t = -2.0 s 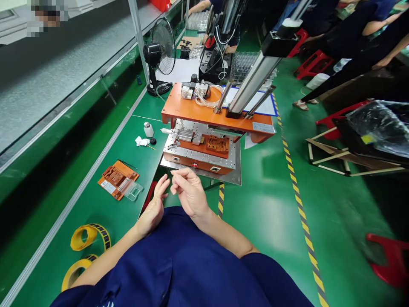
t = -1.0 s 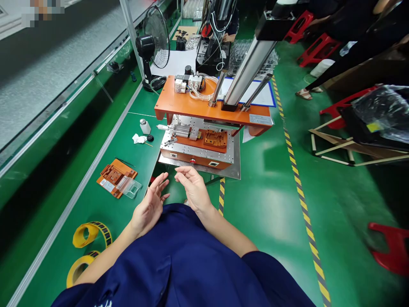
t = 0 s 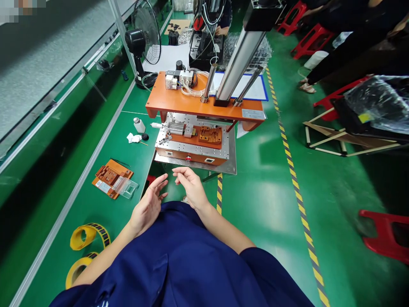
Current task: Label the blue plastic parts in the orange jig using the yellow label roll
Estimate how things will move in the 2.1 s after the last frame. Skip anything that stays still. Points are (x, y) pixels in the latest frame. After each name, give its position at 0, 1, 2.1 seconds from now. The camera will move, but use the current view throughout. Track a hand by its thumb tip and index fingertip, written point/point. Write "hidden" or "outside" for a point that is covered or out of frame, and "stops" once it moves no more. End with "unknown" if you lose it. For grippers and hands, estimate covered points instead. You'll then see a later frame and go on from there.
right hand: (177, 173)/(174, 171) (171, 180)/(170, 179) (173, 178)/(167, 177)

